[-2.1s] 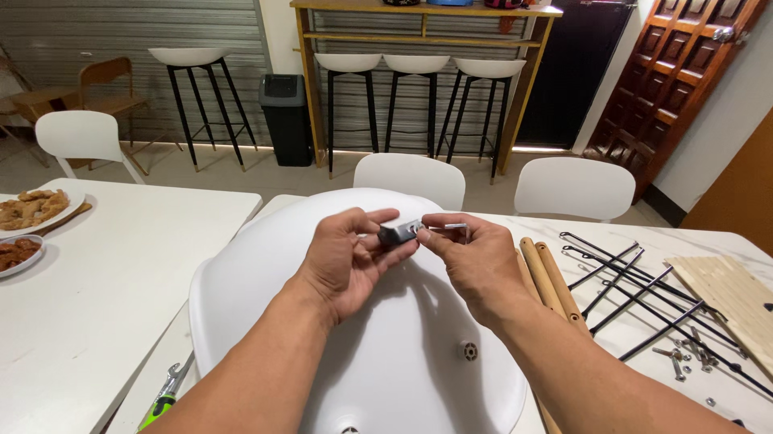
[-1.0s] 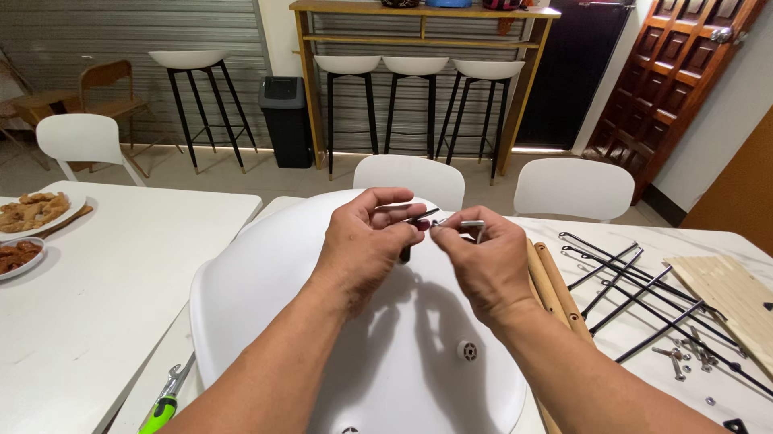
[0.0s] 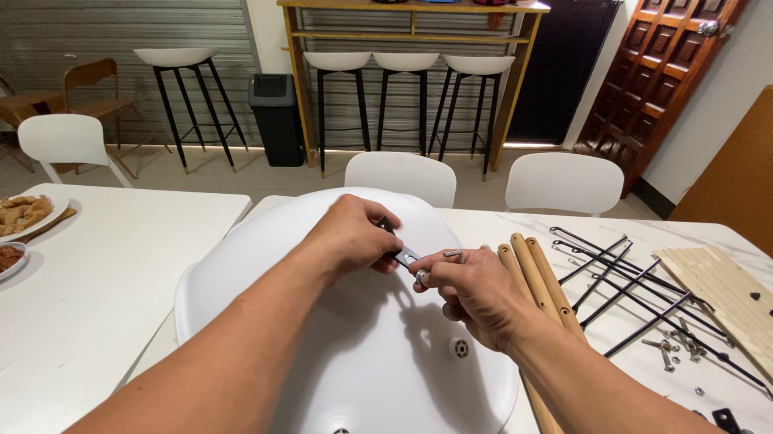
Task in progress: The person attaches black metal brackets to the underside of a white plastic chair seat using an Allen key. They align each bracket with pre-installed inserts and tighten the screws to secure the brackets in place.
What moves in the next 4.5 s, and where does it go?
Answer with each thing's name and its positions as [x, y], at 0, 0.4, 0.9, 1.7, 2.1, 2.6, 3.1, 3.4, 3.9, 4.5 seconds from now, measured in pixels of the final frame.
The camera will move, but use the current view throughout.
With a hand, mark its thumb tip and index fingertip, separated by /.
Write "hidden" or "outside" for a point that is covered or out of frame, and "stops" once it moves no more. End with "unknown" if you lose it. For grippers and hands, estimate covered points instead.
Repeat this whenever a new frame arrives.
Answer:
black metal bracket: [400, 250] [397, 259] [404, 264] [412, 246] [399, 227] [394, 223] [387, 223] [390, 218] [396, 212] [403, 228]
silver Allen key: [452, 254] [456, 258] [458, 251] [461, 241] [438, 210] [447, 210] [445, 209] [439, 205] [433, 193] [436, 230]
silver screw: [422, 276] [426, 279] [453, 280] [434, 259] [416, 226] [418, 226] [414, 221] [408, 215] [409, 203] [411, 231]
left hand: [397, 239]/[399, 231] [390, 236]/[388, 238] [393, 242]/[394, 245] [391, 261]/[382, 262] [400, 253]/[396, 274] [395, 245]/[379, 249] [394, 245]/[386, 241] [390, 244]/[390, 236] [392, 235]/[392, 231] [385, 233]/[389, 233]
right hand: [426, 279]/[415, 271] [432, 285]/[420, 275] [462, 283]/[447, 274] [437, 254]/[432, 262] [418, 225]/[417, 230] [427, 226]/[424, 218] [419, 227]/[420, 222] [413, 222]/[414, 218] [411, 211]/[412, 197] [414, 238]/[415, 232]

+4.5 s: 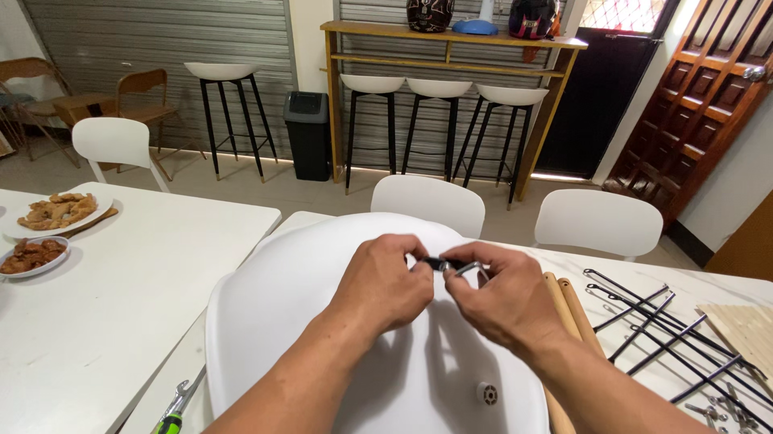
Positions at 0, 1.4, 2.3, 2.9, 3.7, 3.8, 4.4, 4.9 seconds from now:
white plastic chair seat: [380, 350] [376, 184] [405, 156] [401, 143] [391, 147] [390, 147] [382, 152] [374, 151]
black metal bracket: [437, 263] [514, 224] [468, 230] [459, 239] [450, 264] [451, 273] [464, 279] [476, 273]
silver Allen key: [471, 268] [549, 252] [509, 271] [508, 282] [503, 292] [502, 294] [496, 289] [531, 284]
silver screw: [444, 266] [513, 238] hidden hidden [479, 256] [478, 259] [471, 254] [472, 256]
left hand: [420, 268]/[423, 267] outside/[289, 36] outside outside outside outside outside outside
right hand: [448, 274]/[449, 268] [514, 243]/[514, 232] [495, 246]/[501, 241] [488, 253]/[490, 239] [483, 271]/[482, 256] [480, 274]/[479, 260] [473, 263]/[468, 257] [477, 264]/[469, 278]

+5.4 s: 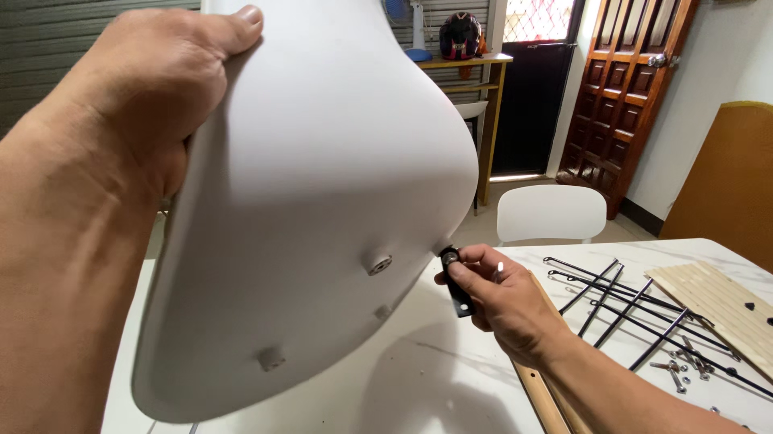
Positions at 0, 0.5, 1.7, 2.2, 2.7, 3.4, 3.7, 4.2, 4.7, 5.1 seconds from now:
white plastic chair seat: [308, 211] [319, 240] [349, 228] [362, 218] [360, 215] [363, 213] [364, 215] [367, 217] [378, 212] [386, 209]
black metal bracket: [457, 287] [487, 269] [403, 389] [397, 392] [395, 384] [386, 376] [373, 372] [361, 365] [352, 356] [352, 361]
silver Allen key: [498, 271] [538, 245] [455, 344] [452, 353] [448, 348] [437, 351] [434, 354] [425, 350] [420, 345] [419, 350]
silver screw: [449, 257] [470, 239] [400, 354] [396, 356] [393, 349] [379, 350] [381, 346] [374, 345] [369, 337] [366, 341]
left hand: [243, 14]/[248, 60] [217, 57]/[216, 102] [233, 48]/[255, 66] [238, 31]/[278, 52] [242, 22]/[279, 48] [250, 27]/[282, 59] [251, 14]/[283, 51] [262, 16]/[290, 57] [284, 19]/[310, 66] [304, 20]/[325, 71]
right hand: [454, 266]/[450, 270] [479, 251]/[472, 245] [405, 357]/[397, 347] [404, 359]/[394, 349] [401, 352]/[395, 341] [380, 350]/[388, 360] [382, 346]/[377, 356] [376, 346]/[366, 362] [375, 342]/[360, 345] [372, 343]/[363, 348]

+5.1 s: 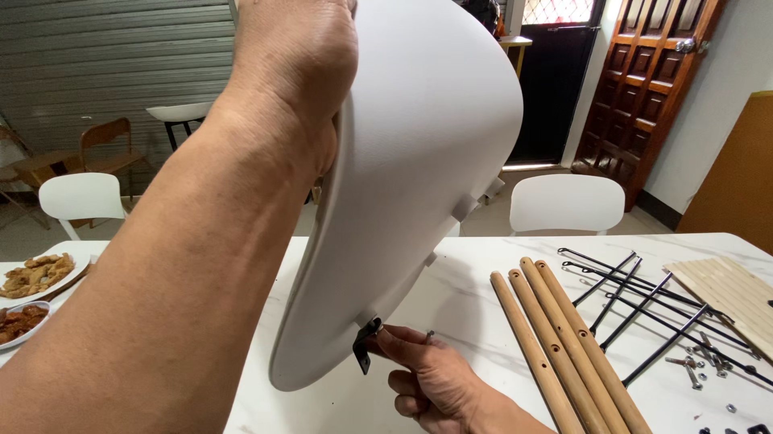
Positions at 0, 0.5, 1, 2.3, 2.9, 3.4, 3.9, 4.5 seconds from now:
white plastic chair seat: [402, 193] [400, 196] [391, 203] [354, 320] [362, 347] [362, 385] stops
black metal bracket: [362, 345] [375, 364] [384, 373] [427, 431] outside outside [444, 419] [382, 326]
silver Allen key: [429, 336] [426, 343] [433, 344] [454, 395] [473, 422] [469, 420] [459, 369] [404, 289]
silver screw: [377, 325] [377, 336] [384, 344] [420, 421] outside outside [397, 380] [359, 306]
left hand: outside/[344, 46] outside/[352, 49] [310, 21]/[331, 48] [204, 284]/[235, 283] [202, 351]/[211, 362] outside/[419, 426] [414, 381]/[418, 385] [361, 307]/[356, 307]
right hand: [383, 328]/[373, 332] [384, 337]/[376, 344] [387, 349]/[384, 354] [430, 419]/[440, 426] outside [437, 433]/outside [428, 385]/[421, 392] [377, 310]/[372, 312]

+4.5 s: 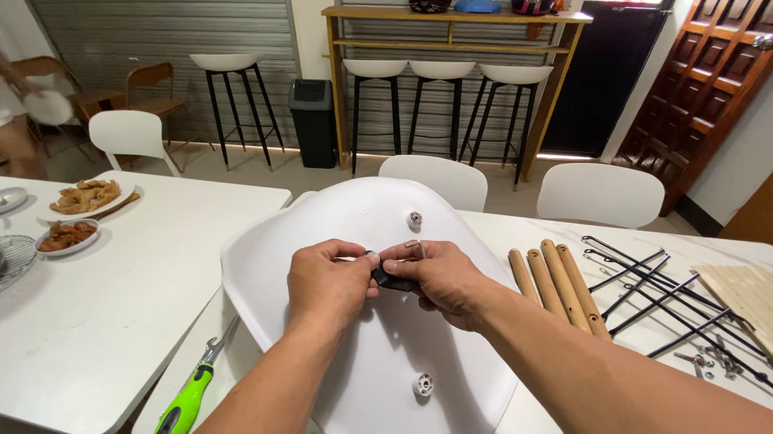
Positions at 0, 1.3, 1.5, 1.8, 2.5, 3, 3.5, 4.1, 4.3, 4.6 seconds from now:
white plastic chair seat: [372, 307] [372, 307] [372, 307] [372, 307] [361, 303] [364, 266] [363, 156] [386, 157] [382, 162] [382, 164]
black metal bracket: [391, 278] [389, 282] [388, 280] [389, 279] [375, 292] [407, 244] [416, 196] [409, 202] [421, 212] [421, 208]
silver Allen key: [415, 247] [406, 237] [403, 238] [391, 244] [386, 242] [430, 198] [471, 177] [481, 200] [488, 204] [484, 208]
silver screw: [372, 258] [366, 259] [363, 259] [363, 261] [365, 264] [399, 215] [427, 175] [431, 193] stops
left hand: [373, 257]/[369, 258] [367, 262]/[363, 266] [364, 260]/[355, 270] [361, 261]/[362, 270] [236, 290]/[229, 299] [251, 194]/[290, 201] [361, 36]/[360, 106] [417, 53]/[411, 102] [417, 54]/[415, 100] [416, 61]/[416, 103]
right hand: [388, 264]/[383, 265] [375, 256]/[380, 263] [375, 257]/[380, 262] [371, 262]/[363, 256] [373, 266]/[369, 260] [407, 215]/[398, 206] [433, 188]/[430, 176] [441, 196]/[430, 193] [442, 202]/[438, 202] [432, 205]/[428, 198]

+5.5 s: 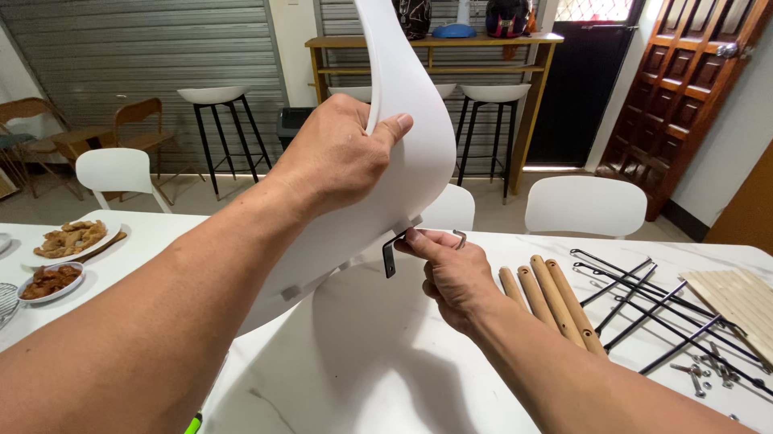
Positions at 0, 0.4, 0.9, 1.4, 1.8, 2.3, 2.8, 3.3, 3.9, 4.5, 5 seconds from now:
white plastic chair seat: [368, 215] [365, 215] [368, 218] [369, 219] [374, 215] [374, 215] [366, 210] [366, 216] [346, 226] [380, 321] [387, 353]
black metal bracket: [389, 253] [385, 256] [382, 259] [382, 258] [382, 258] [383, 262] [405, 265] [465, 395] [489, 421] [533, 288] [450, 262]
silver Allen key: [459, 237] [455, 242] [454, 253] [453, 256] [453, 257] [453, 260] [455, 265] [474, 362] [494, 380] [590, 266] [493, 216]
left hand: [405, 119]/[397, 161] [411, 124]/[394, 168] [418, 128]/[393, 173] [419, 131]/[396, 174] [418, 130]/[396, 172] [418, 131]/[392, 172] [407, 116]/[397, 159] [407, 123]/[400, 163] [312, 69]/[322, 108] [264, 214]/[305, 225] [257, 280]/[285, 298]
right hand: [411, 232]/[406, 241] [400, 243]/[400, 242] [412, 240]/[402, 245] [410, 242]/[404, 246] [408, 241]/[407, 247] [410, 239]/[404, 248] [413, 249]/[427, 268] [454, 383]/[455, 372] [477, 400]/[479, 389] [532, 264]/[537, 257] [445, 238]/[452, 224]

